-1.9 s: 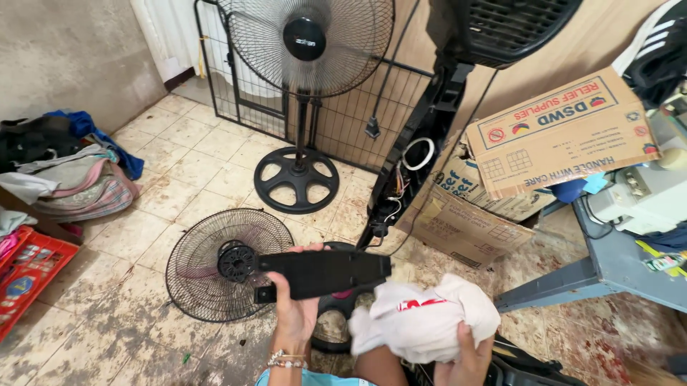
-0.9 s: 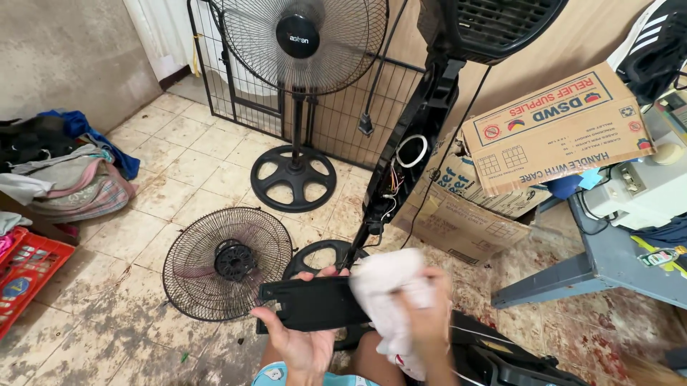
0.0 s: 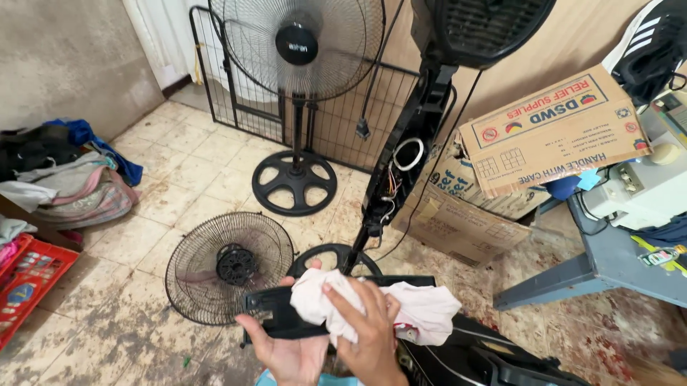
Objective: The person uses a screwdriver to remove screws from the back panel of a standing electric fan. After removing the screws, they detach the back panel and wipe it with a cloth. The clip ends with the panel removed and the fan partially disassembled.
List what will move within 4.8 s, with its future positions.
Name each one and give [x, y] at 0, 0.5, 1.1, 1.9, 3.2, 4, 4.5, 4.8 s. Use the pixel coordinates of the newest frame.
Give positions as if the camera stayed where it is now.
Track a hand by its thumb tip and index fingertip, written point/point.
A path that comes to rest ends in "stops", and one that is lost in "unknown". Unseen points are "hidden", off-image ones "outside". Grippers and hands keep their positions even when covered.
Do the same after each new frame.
black plastic fan panel: [281, 311] [363, 292] [296, 240] [339, 222] [243, 230] [231, 218] [223, 198] [238, 213]
white cloth with red print: [376, 306] [379, 327] [389, 278] [334, 271] [260, 231] [272, 245] [300, 227] [285, 189]
left hand: [234, 319]/[289, 278] [246, 307]/[312, 264] [229, 251]/[233, 238] [254, 258]/[246, 217] [236, 210]/[224, 183] [226, 214]/[216, 188] [215, 202]/[205, 179] [227, 206]/[226, 188]
right hand: [344, 330]/[330, 285] [315, 343]/[303, 296] [440, 258]/[425, 244] [369, 203]/[363, 198] [236, 193]/[223, 160] [251, 195]/[246, 177] [298, 155]/[292, 167] [310, 117]/[295, 121]

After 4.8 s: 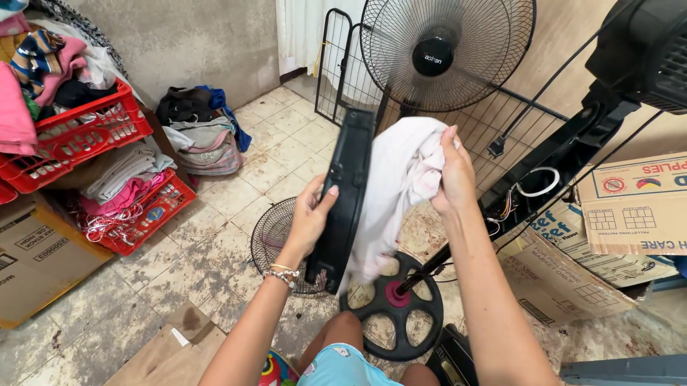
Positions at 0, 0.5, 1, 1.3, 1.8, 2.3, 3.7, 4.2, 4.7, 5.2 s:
black plastic fan panel: [343, 200] [354, 226] [349, 173] [361, 163] [342, 178] [339, 222] [352, 227] [334, 218] [338, 220] [348, 223]
white cloth with red print: [395, 191] [375, 212] [351, 215] [359, 207] [350, 209] [399, 229] [396, 254] [381, 232] [387, 247] [401, 248]
left hand: [338, 192]/[338, 176] [357, 204]/[356, 204] [321, 174]/[374, 180] [323, 185]/[370, 188] [312, 197]/[356, 194] [316, 205]/[355, 194] [312, 200]/[374, 214] [296, 192]/[354, 206] [301, 194]/[358, 207] [314, 198]/[368, 217]
right hand: [441, 131]/[423, 131] [366, 196]/[379, 173] [346, 220]/[345, 203] [342, 217]/[343, 192] [336, 229]/[330, 202] [454, 176]/[443, 160] [404, 224]/[398, 182] [418, 220]/[417, 193] [435, 225]/[434, 218] [454, 239]/[455, 230]

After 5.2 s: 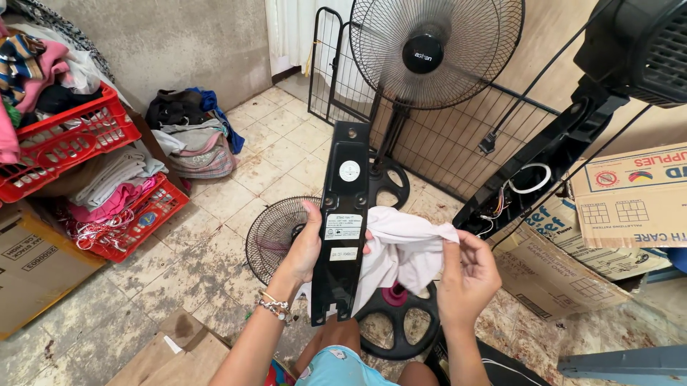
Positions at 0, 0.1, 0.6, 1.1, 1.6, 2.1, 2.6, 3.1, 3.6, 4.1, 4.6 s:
black plastic fan panel: [342, 225] [344, 226] [356, 228] [369, 233] [381, 205] [376, 218] [347, 249] [345, 244] [356, 243] [360, 245] [352, 246]
white cloth with red print: [397, 249] [399, 252] [387, 288] [388, 284] [369, 286] [363, 293] [389, 289] [397, 286] [387, 291] [380, 302] [390, 290]
left hand: [307, 201]/[363, 218] [311, 201]/[366, 218] [324, 200]/[379, 219] [358, 221]/[389, 217] [378, 224]/[386, 199] [376, 234]/[381, 211] [341, 202]/[370, 233] [332, 199]/[371, 226] [349, 209]/[375, 228] [351, 207]/[378, 228] [342, 204]/[376, 232]
right hand: [450, 238]/[451, 229] [462, 230]/[451, 221] [397, 227]/[398, 219] [409, 235]/[402, 218] [391, 218]/[388, 207] [383, 227]/[383, 215] [392, 233]/[387, 221] [419, 221]/[417, 215] [389, 224]/[393, 217] [387, 233]/[386, 221] [399, 233]/[384, 222]

